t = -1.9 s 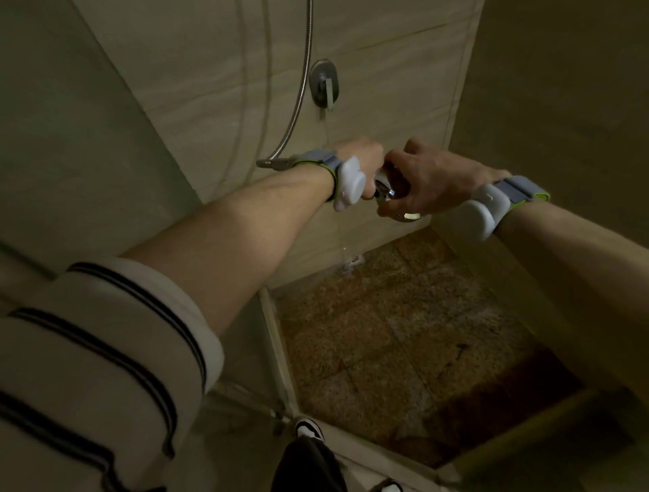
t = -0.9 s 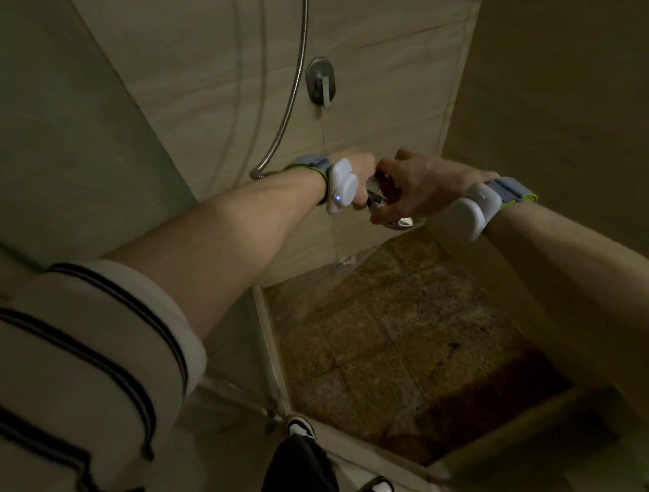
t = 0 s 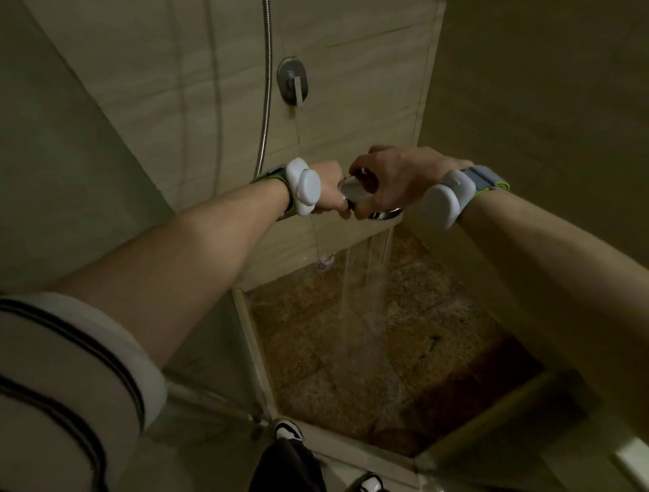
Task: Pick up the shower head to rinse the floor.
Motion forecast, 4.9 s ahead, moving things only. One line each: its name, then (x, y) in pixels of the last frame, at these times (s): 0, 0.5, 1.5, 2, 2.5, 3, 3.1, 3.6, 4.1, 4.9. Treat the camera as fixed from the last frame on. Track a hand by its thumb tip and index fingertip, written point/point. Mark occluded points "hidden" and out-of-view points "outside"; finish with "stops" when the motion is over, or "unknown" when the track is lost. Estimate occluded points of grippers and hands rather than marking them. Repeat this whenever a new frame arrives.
chrome handheld shower head: (354, 190) (358, 193) (360, 161) (361, 157) (361, 162) (362, 149) (362, 148) (366, 138) (364, 137) (371, 128)
left hand: (346, 214)/(335, 207) (349, 214)/(336, 205) (354, 183)/(344, 184) (353, 180)/(342, 180) (352, 187)/(343, 187) (356, 174)/(347, 175) (363, 174)/(348, 174) (356, 160)/(349, 161) (351, 158)/(349, 160) (361, 153)/(354, 153)
right hand: (350, 212)/(354, 175) (355, 213)/(358, 186) (346, 185)/(351, 136) (346, 182)/(352, 134) (349, 187)/(353, 140) (350, 173)/(353, 118) (351, 171)/(354, 113) (352, 160)/(358, 105) (352, 164)/(356, 102) (360, 153)/(362, 92)

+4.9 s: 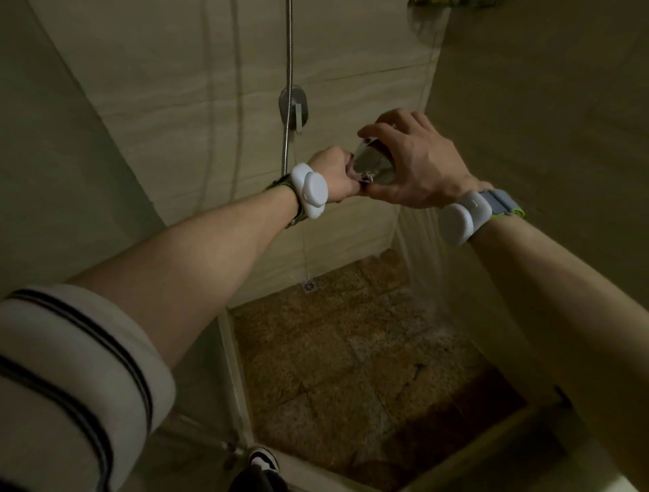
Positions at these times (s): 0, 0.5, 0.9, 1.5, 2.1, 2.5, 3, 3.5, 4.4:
chrome handheld shower head: (370, 163) (370, 163) (370, 163) (368, 171) (367, 177) (362, 201) (367, 206) (368, 209) (356, 224)
left hand: (359, 185)/(353, 185) (364, 184)/(351, 181) (363, 186)/(350, 181) (360, 189)/(345, 185) (359, 198)/(345, 194) (348, 222)/(339, 223) (357, 227)/(347, 229) (351, 230)/(344, 234) (346, 243)/(336, 239)
right hand: (359, 187)/(364, 130) (360, 187)/(363, 131) (360, 188)/(364, 130) (358, 195)/(361, 140) (355, 201)/(359, 152) (351, 228)/(353, 180) (359, 232)/(358, 186) (364, 234)/(361, 193) (352, 245)/(353, 207)

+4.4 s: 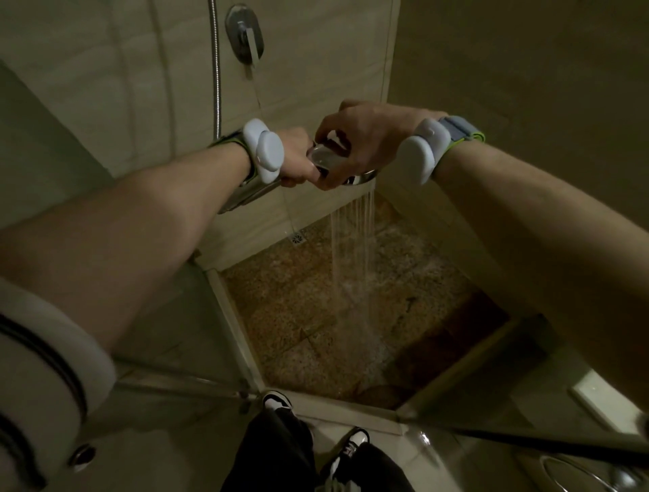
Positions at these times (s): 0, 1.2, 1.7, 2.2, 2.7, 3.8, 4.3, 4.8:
chrome handheld shower head: (326, 157) (321, 144) (321, 142) (320, 145) (320, 141) (313, 138) (313, 144) (311, 145)
left hand: (318, 181)/(306, 177) (318, 166)/(294, 154) (318, 164)/(294, 145) (315, 164)/(296, 138) (312, 160)/(294, 142) (303, 158)/(289, 143) (299, 167)/(286, 150) (297, 165)/(285, 150)
right hand: (322, 180)/(320, 138) (315, 169)/(316, 126) (314, 169)/(317, 126) (314, 172)/(318, 129) (315, 169)/(319, 125) (308, 167)/(313, 119) (305, 173)/(313, 125) (305, 172)/(313, 125)

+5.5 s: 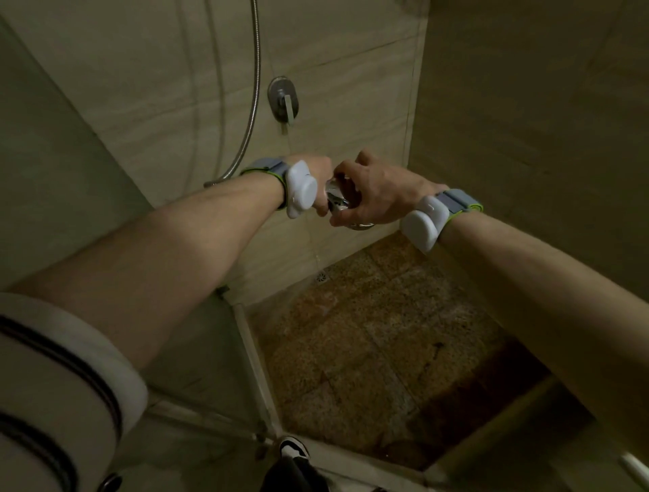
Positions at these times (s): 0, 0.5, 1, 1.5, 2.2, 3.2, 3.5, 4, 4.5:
chrome handheld shower head: (339, 194) (339, 195) (342, 202) (344, 202) (351, 201) (350, 181) (353, 176) (351, 161) (354, 149)
left hand: (324, 215)/(314, 199) (322, 218)/(313, 202) (335, 217)/(320, 206) (341, 223)/(324, 213) (348, 227)/(333, 219) (348, 201)/(337, 201) (348, 196)/(339, 197) (349, 180)/(337, 180) (350, 170)/(340, 173)
right hand: (331, 222)/(340, 180) (331, 223)/(340, 181) (333, 226)/(337, 185) (336, 226)/(339, 182) (342, 227)/(342, 179) (331, 202)/(340, 155) (336, 201)/(341, 153) (340, 185)/(340, 131) (342, 173)/(345, 124)

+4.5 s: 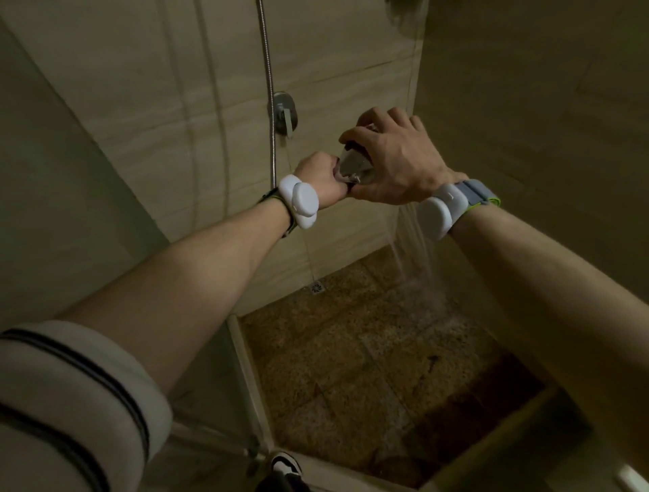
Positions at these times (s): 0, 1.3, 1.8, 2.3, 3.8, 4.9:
chrome handheld shower head: (353, 165) (357, 160) (355, 161) (352, 162) (348, 186) (332, 204)
left hand: (349, 185)/(339, 188) (356, 182)/(339, 179) (355, 182)/(338, 180) (352, 184)/(336, 182) (340, 208)/(328, 204) (317, 217)/(308, 209)
right hand: (341, 188)/(345, 141) (348, 184)/(347, 131) (344, 184)/(344, 132) (342, 187)/(341, 137) (339, 209)/(338, 160) (323, 228)/(330, 187)

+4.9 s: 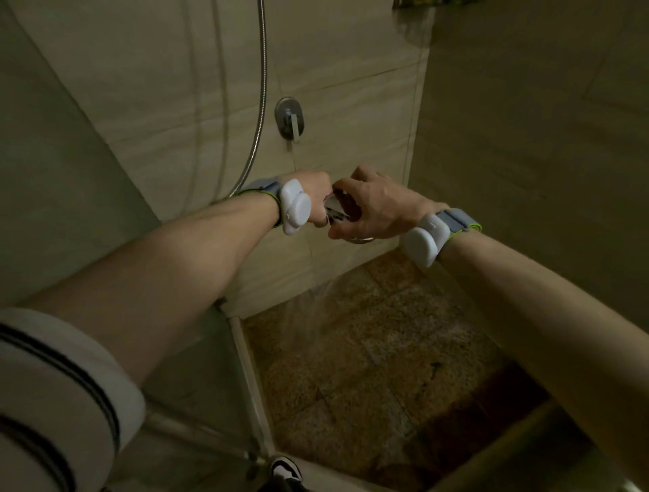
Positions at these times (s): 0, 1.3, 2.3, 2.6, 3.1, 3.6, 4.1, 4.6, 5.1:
chrome handheld shower head: (338, 208) (343, 214) (341, 220) (343, 226) (348, 230) (350, 226) (353, 214) (358, 198) (358, 189)
left hand: (322, 221)/(314, 213) (321, 211)/(318, 207) (315, 226)/(312, 216) (317, 235)/(314, 226) (330, 235)/(324, 227) (338, 238)/(329, 230) (344, 235)/(332, 227) (350, 224)/(341, 220) (356, 218)/(347, 213)
right hand: (329, 232)/(336, 192) (346, 243)/(338, 189) (344, 249)/(335, 194) (348, 255)/(338, 206) (354, 257)/(341, 214) (359, 251)/(341, 210) (360, 242)/(344, 190) (364, 226)/(349, 172) (364, 217)/(344, 155)

